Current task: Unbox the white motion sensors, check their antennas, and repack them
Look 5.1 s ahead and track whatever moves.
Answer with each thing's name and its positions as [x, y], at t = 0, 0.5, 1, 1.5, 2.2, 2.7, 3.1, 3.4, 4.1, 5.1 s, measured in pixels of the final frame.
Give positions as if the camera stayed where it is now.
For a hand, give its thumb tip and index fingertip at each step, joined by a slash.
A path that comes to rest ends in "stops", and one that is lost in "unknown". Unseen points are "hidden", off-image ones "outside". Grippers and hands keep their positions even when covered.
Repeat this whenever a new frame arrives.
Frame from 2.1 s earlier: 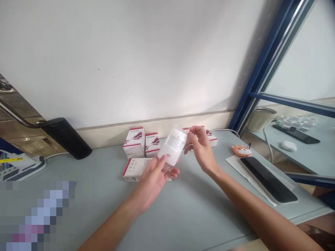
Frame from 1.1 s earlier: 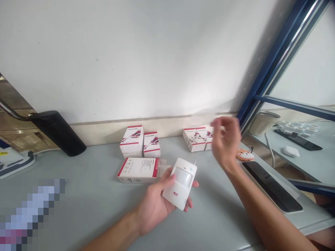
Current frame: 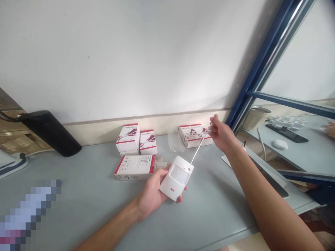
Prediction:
white motion sensor: [176, 178] [176, 179] [176, 179] [176, 179] [162, 167] [160, 163] [153, 159] [159, 164] [167, 170] [180, 172]
clear plastic bag: [175, 142] [175, 142] [175, 142] [175, 142] [175, 142] [174, 138] [182, 133] [188, 134] [180, 139] [175, 147]
left hand: [169, 170]/[184, 176] [170, 168]/[183, 173] [168, 171]/[183, 173] [169, 171]/[182, 173] [155, 162]/[169, 160] [152, 157]/[166, 156] [147, 153]/[161, 152] [152, 155]/[167, 157] [159, 159]/[171, 154] [178, 175]/[175, 158]
right hand: [215, 112]/[211, 120] [225, 111]/[221, 118] [221, 113]/[219, 113] [215, 118]/[215, 121] [175, 141]/[172, 149] [178, 144]/[177, 146] [198, 122]/[195, 123] [202, 130]/[202, 125] [197, 121]/[190, 134] [180, 168]/[175, 160]

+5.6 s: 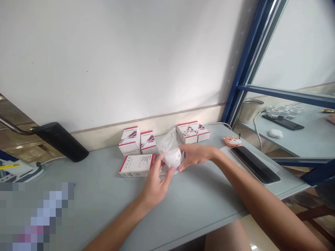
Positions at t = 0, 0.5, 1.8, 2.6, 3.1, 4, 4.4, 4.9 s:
white motion sensor: [172, 158] [176, 158] [155, 145] [152, 144] [155, 146] [155, 148] [160, 147] [152, 144]
clear plastic bag: [169, 146] [176, 153] [154, 145] [154, 144] [156, 146] [157, 147] [160, 147] [152, 144]
left hand: [175, 169]/[169, 152] [179, 173]/[177, 164] [151, 149]/[152, 143] [153, 151]/[139, 136] [159, 154]/[148, 139] [152, 152]/[146, 146] [144, 148]/[157, 148] [146, 145]/[145, 154]
right hand: [180, 175]/[172, 164] [184, 180]/[175, 169] [170, 138]/[171, 145] [173, 135]/[168, 140] [169, 140]/[171, 142] [170, 139]/[172, 142] [171, 138]/[173, 140] [169, 140]/[170, 144]

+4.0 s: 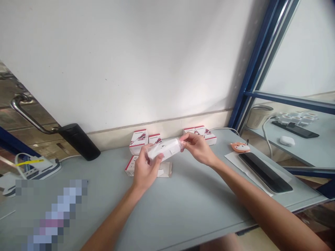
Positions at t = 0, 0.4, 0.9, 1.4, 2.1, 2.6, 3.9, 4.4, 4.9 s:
white motion sensor: [164, 150] [169, 149] [162, 146] [163, 163] [174, 152] [172, 153] hidden hidden hidden
clear plastic bag: [166, 149] [169, 149] [162, 146] [163, 160] [174, 152] [172, 153] hidden hidden hidden
red and white sensor box: [140, 167] [140, 167] [140, 167] [140, 167] [141, 165] [145, 164] [164, 166] [166, 157] [162, 160]
small white mounting bracket: hidden hidden hidden hidden hidden hidden [192, 135] [195, 136] [162, 156]
left hand: [162, 153]/[156, 147] [155, 149]/[166, 150] [157, 146]/[155, 155] [164, 153]/[164, 158] [156, 171]/[160, 160] [165, 163]/[164, 147] [167, 158]/[160, 150] [171, 165]/[162, 148] [172, 164]/[161, 156]
right hand: [179, 142]/[180, 144] [180, 141]/[181, 143] [178, 142]/[178, 147] [164, 181]/[157, 155] [171, 160]/[172, 137] [167, 160]/[175, 136] [190, 137]/[185, 131] [191, 138]/[189, 137] [169, 161]/[167, 161]

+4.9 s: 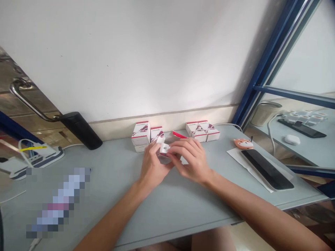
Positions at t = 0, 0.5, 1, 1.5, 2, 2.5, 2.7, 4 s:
small white mounting bracket: [165, 148] [166, 148] [167, 149] [169, 154] [168, 154] [166, 152] [163, 148] hidden
left hand: [174, 157]/[164, 148] [172, 154]/[165, 145] [171, 154]/[166, 148] [172, 155]/[169, 151] [173, 155]/[166, 151] [173, 155]/[165, 148] [173, 154]/[153, 136] [176, 160]/[164, 148]
right hand: [173, 153]/[170, 153] [183, 141]/[176, 136] [196, 130]/[194, 131] [174, 148]/[176, 150] [175, 145]/[177, 146] [173, 147]/[176, 144] [175, 147]/[173, 140] [170, 160]/[168, 152]

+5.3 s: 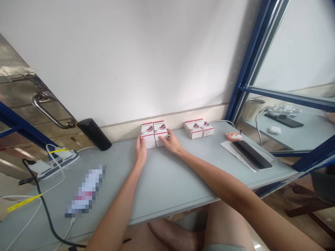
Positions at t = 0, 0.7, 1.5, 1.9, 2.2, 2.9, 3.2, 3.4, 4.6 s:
red and white sensor box: [194, 130] [194, 130] [194, 130] [194, 130] [193, 128] [181, 133] [184, 127] [184, 127] [174, 138]
left hand: [143, 136]/[144, 133] [140, 137]/[140, 134] [141, 139]/[143, 139] [145, 138]/[139, 133] [143, 138]/[138, 133] [153, 139]/[140, 131] [154, 139]/[140, 131] [175, 139]/[169, 134] [177, 143]/[167, 134]
right hand: [161, 137]/[166, 128] [160, 139]/[161, 129] [190, 133]/[193, 124] [190, 133]/[191, 125] [190, 133]/[191, 126] [182, 140]/[179, 131] [186, 126]/[184, 125] [187, 125]/[182, 129] [163, 189]/[156, 183]

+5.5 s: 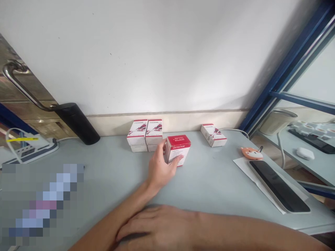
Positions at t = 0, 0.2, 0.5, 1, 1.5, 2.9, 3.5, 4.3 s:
left hand: [179, 156]/[168, 140] [179, 155]/[168, 140] [181, 155]/[171, 139] [177, 159]/[175, 141] [175, 157]/[175, 137] [168, 154]/[173, 136] [174, 156]/[169, 139] [175, 156]/[179, 140]
right hand: outside [135, 234]/[122, 230] outside/[123, 245] [178, 169]/[168, 161] [184, 153]/[180, 141] [188, 150]/[179, 147] [193, 146]/[184, 144] [186, 145]/[185, 145]

